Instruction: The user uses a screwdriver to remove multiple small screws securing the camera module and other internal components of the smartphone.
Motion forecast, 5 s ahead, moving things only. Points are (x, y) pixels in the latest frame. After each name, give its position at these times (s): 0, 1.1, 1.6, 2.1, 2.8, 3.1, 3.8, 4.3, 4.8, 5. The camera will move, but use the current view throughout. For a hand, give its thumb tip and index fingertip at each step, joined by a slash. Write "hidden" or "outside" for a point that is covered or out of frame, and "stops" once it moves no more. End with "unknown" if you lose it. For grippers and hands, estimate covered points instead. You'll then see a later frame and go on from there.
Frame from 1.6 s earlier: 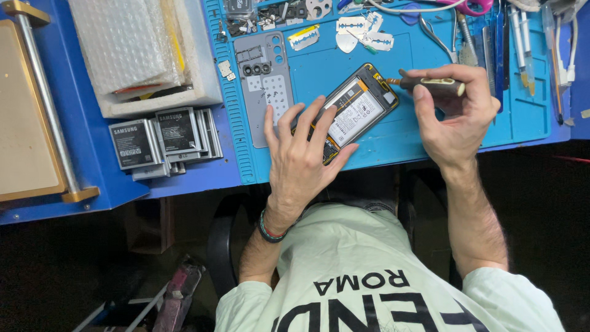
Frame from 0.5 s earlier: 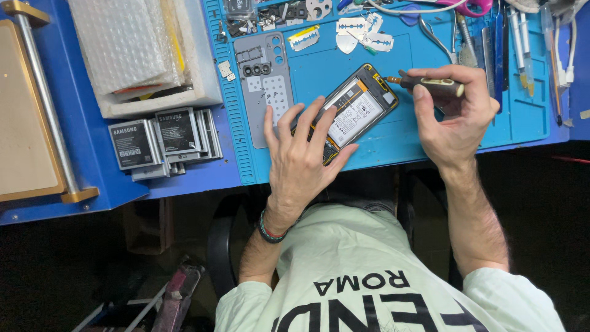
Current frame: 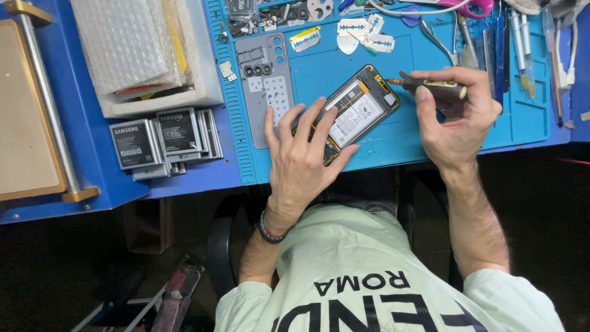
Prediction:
screwdriver with thick dark brown handle: (431, 87) (443, 85) (409, 89) (390, 93) (414, 83) (396, 94) (388, 94) (388, 89) (433, 61) (412, 92)
right hand: (419, 85)/(435, 76) (434, 82)/(459, 68) (416, 80)/(396, 72) (406, 73)/(402, 74) (424, 77)/(403, 65) (417, 73)/(405, 74) (413, 71)/(403, 70) (410, 71)/(404, 66) (435, 65)/(418, 45) (419, 81)/(399, 76)

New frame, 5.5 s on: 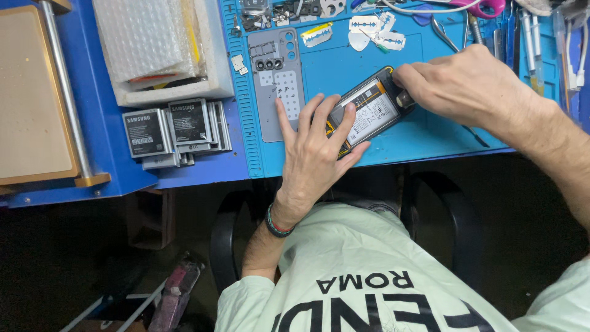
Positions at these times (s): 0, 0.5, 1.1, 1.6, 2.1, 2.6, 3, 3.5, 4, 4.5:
opened smartphone with exposed battery: (365, 112) (365, 112) (366, 112) (365, 112) (355, 113) (356, 117) (356, 117) (364, 111) (378, 112) (353, 105)
screwdriver with thick dark brown handle: (405, 97) (405, 90) (422, 96) (410, 94) (377, 111) (374, 105) (519, 66) (502, 80) hidden hidden
left hand: (369, 141)/(350, 109) (367, 141)/(351, 109) (369, 141)/(352, 109) (368, 142)/(352, 110) (354, 117)/(346, 103) (309, 97)/(308, 104) (288, 98)/(273, 79) (387, 132)/(363, 79) (387, 127)/(371, 84) (345, 133)/(330, 82)
right hand: (421, 77)/(422, 79) (430, 75)/(426, 68) (428, 82)/(413, 78) (426, 79)/(418, 74) (374, 112)/(368, 102) (352, 104)/(344, 88) (509, 71)/(533, 33) (441, 108)/(446, 102) (457, 77)/(448, 76) (463, 68)/(456, 78)

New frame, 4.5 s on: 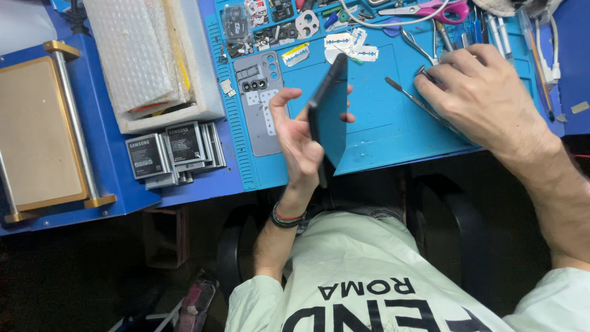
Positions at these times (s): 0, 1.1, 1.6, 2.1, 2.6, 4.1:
opened smartphone with exposed battery: (329, 115) (336, 102) (344, 103) (345, 104) (351, 110) (354, 117)
purple plastic opening pick: hidden (440, 71) (391, 79) (399, 88) (394, 100) (373, 117)
left hand: (323, 142)/(304, 97) (337, 107)/(333, 95) (334, 108)/(335, 95) (338, 111)/(339, 96) (342, 123)/(344, 107) (377, 120)/(348, 109)
right hand: (437, 72)/(431, 82) (438, 54)/(448, 56) (398, 66)/(403, 69) (389, 88)/(419, 86) (394, 95)/(413, 105) (391, 106)/(379, 117)

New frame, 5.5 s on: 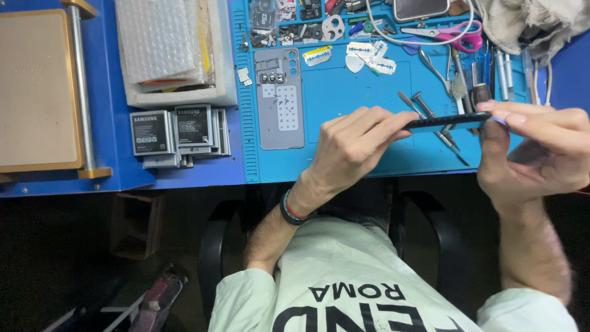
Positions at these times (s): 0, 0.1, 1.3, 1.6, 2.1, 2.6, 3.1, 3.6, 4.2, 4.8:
opened smartphone with exposed battery: (429, 124) (417, 140) (355, 142) (355, 141) (354, 141) (353, 140) (352, 139) (345, 141) (369, 138) (367, 141)
purple plastic opening pick: (499, 120) (481, 134) (417, 137) (418, 136) (418, 137) (413, 135) hidden hidden (418, 134) (403, 137)
left hand: (409, 130)/(414, 116) (411, 138)/(404, 131) (399, 138)/(379, 133) (400, 137)/(381, 128) (401, 138)/(381, 129) (402, 140)/(382, 129) (400, 135)/(381, 129) (370, 142)/(351, 126) (351, 138)/(356, 129) (347, 136)/(358, 136)
right hand: (492, 114)/(507, 124) (476, 132)/(497, 138) (411, 136)/(425, 141) (410, 135)/(425, 140) (410, 132)/(423, 140) (410, 129)/(418, 139) (413, 134)/(406, 136) (405, 142)/(398, 140) (423, 126)/(428, 137) (410, 131)/(410, 139)

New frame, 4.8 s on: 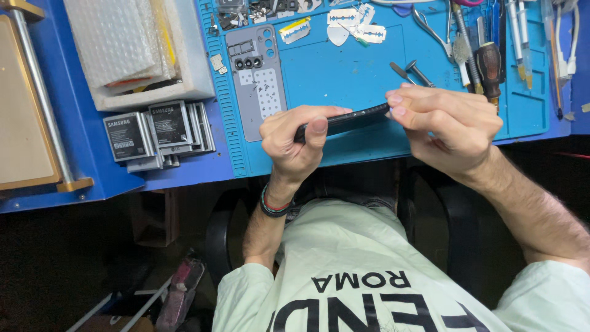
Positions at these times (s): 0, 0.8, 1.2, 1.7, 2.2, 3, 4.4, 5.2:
opened smartphone with exposed battery: (348, 122) (334, 122) (339, 120) (349, 123) (355, 124) (392, 119) (382, 120) (398, 105)
purple plastic opening pick: (390, 113) (368, 119) (366, 116) (368, 125) (367, 131) (423, 127) (427, 129) hidden
left hand: (321, 121)/(339, 117) (297, 112)/(340, 111) (314, 108)/(346, 104) (327, 117)/(356, 108) (337, 120)/(357, 118) (375, 148)/(386, 103) (377, 138)/(372, 100) (401, 118)/(406, 113)
right hand: (397, 105)/(398, 115) (369, 111)/(377, 118) (364, 108)/(376, 117) (370, 113)/(378, 126) (366, 119)/(375, 133) (413, 123)/(440, 125) (430, 122)/(438, 129) (476, 64)/(479, 63)

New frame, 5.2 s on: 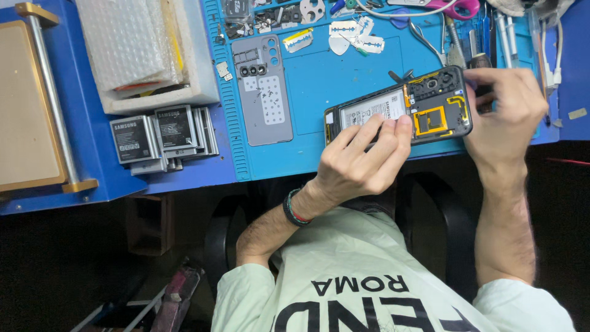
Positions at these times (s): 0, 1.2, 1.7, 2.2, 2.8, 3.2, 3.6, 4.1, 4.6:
opened smartphone with exposed battery: (398, 113) (376, 105) (357, 114) (357, 114) (356, 114) (356, 115) (357, 115) (357, 114) (352, 113)
screwdriver with thick dark brown handle: (479, 63) (479, 63) (479, 63) (479, 63) (477, 67) (485, 75) stops
flat metal spudger: (395, 77) (395, 77) (395, 77) (395, 77) (452, 87) (410, 70) stops
slim black precision screwdriver: (407, 75) hidden hidden hidden (459, 78) (458, 96) hidden hidden hidden
left hand: (402, 123)/(407, 119) (324, 126)/(305, 103) (336, 145)/(317, 85) (331, 145)/(315, 87) (331, 149)/(315, 88) (331, 147)/(317, 76) (324, 147)/(316, 81) (324, 143)/(310, 80) (326, 151)/(312, 85)
right hand: (470, 75)/(473, 74) (383, 77)/(371, 56) (348, 88)/(346, 74) (403, 140)/(400, 79) (462, 97)/(481, 94) (382, 150)/(383, 91) (382, 136)/(386, 92) (379, 134)/(389, 94) (375, 135)/(384, 94)

